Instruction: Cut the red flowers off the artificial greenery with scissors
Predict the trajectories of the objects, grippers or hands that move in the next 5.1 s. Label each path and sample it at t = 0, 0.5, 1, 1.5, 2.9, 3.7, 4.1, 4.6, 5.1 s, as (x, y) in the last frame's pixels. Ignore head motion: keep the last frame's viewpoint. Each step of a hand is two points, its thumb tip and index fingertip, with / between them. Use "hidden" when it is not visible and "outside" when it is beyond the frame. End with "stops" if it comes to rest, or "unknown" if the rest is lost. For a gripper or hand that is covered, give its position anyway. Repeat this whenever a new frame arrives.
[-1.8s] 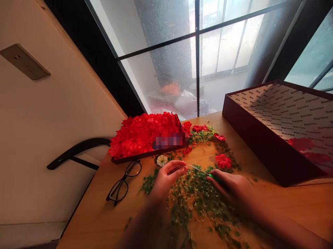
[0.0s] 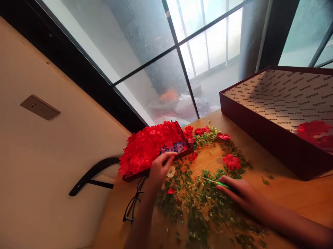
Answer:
green-handled needle tool: (215, 183) (216, 170) (216, 170) (216, 170) (214, 180) (214, 183) (214, 182) (214, 180) (217, 194)
red fabric flower: hidden hidden (174, 149) (175, 150) (197, 176) (203, 180) (198, 178) (209, 178) (216, 195)
left hand: (175, 159)/(179, 155) (168, 143)/(169, 141) (167, 150)/(172, 143) (178, 145)/(178, 146) (193, 177)/(192, 173) (200, 180)/(199, 177) (197, 179)/(196, 177) (198, 181)/(201, 173) (212, 195)/(214, 194)
right hand: (221, 188)/(218, 190) (219, 173)/(219, 179) (218, 173)/(219, 179) (218, 174)/(219, 180) (219, 185)/(216, 185) (218, 187)/(217, 186) (218, 186)/(217, 186) (220, 186)/(215, 183) (224, 196)/(218, 195)

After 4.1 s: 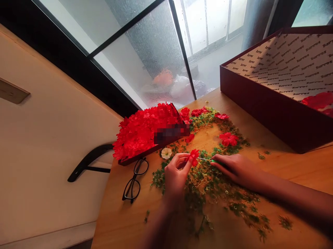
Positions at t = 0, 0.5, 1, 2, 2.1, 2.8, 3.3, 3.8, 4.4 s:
green-handled needle tool: (209, 160) (210, 159) (213, 171) (211, 174) (210, 165) (211, 146) (212, 143) stops
red fabric flower: (194, 158) (205, 157) (212, 172) (214, 173) (215, 166) (218, 150) (218, 147) stops
small red flower piece: (189, 138) (189, 138) (189, 138) (189, 138) (189, 138) (189, 138) (202, 148) stops
left hand: (193, 159)/(191, 157) (194, 160)/(197, 153) (208, 173)/(210, 172) (209, 178)/(210, 173) (198, 170)/(199, 165) (188, 143)/(188, 144) (194, 147)/(196, 146) (179, 143)/(181, 140) (182, 145)/(184, 144)
right hand: (214, 164)/(212, 164) (216, 164)/(210, 161) (220, 173)/(214, 172) (218, 175)/(215, 177) (218, 169)/(216, 170) (220, 152)/(216, 154) (221, 150)/(220, 153) stops

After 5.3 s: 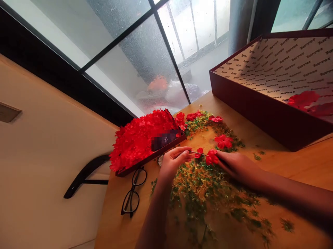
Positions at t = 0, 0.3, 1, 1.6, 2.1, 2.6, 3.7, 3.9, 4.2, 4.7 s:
green-handled needle tool: (205, 155) (205, 155) (204, 161) (205, 162) (215, 161) (209, 167) (205, 157) stops
red fabric flower: (212, 157) (211, 158) (209, 161) (210, 162) (207, 162) (213, 168) (212, 157) (212, 158) stops
left hand: (190, 152)/(192, 149) (191, 154)/(194, 151) (203, 163)/(204, 159) (204, 164)/(206, 162) (202, 163)/(204, 161) (209, 170)/(210, 168) (173, 134)/(179, 132) (170, 136)/(179, 134) (167, 141)/(170, 135) (168, 145)/(166, 132)
right hand: (215, 160)/(215, 163) (214, 161)/(214, 163) (214, 165)/(210, 164) (217, 167)/(211, 164) (216, 166)/(209, 162) (226, 174)/(208, 168) (214, 160)/(214, 166) stops

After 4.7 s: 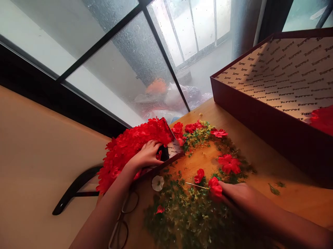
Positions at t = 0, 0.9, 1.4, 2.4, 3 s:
black smartphone: (159, 154) (152, 154) (150, 157) (159, 148) (164, 147)
left hand: (165, 162)/(163, 145) (154, 167)/(159, 142) (152, 170)/(157, 144) (165, 158)/(169, 148) (168, 156)/(162, 152)

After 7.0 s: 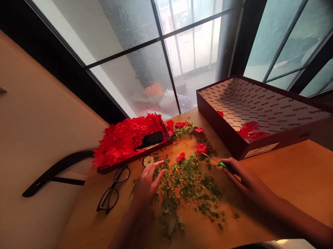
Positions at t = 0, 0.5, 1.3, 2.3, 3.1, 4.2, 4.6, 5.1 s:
green-handled needle tool: (219, 163) (201, 150) (197, 156) (202, 150) (196, 157) (196, 164) (196, 162) (197, 161)
small red flower piece: (181, 157) (181, 157) (175, 159) (162, 153) stops
left hand: (162, 171)/(164, 163) (178, 166)/(179, 164) (172, 159)/(172, 157) (180, 159)/(183, 155) (176, 150)/(177, 150) (194, 163)/(196, 158) (124, 148)/(122, 145) (117, 148)/(119, 147)
right hand: (224, 173)/(218, 166) (204, 157)/(201, 154) (201, 163)/(198, 159) (204, 156)/(201, 153) (202, 163)/(196, 159) (201, 169)/(196, 167) stops

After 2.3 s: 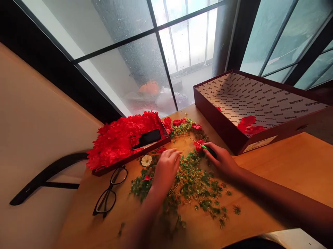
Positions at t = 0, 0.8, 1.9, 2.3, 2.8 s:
green-handled needle tool: (201, 146) (196, 153) (196, 161) (196, 158) (197, 158)
left hand: (180, 156)/(182, 152) (176, 147)/(176, 148) (194, 160)/(196, 154) (121, 148)/(119, 144) (113, 148)/(114, 147)
right hand: (204, 152)/(200, 149) (202, 159)/(196, 155) (201, 166)/(195, 163) stops

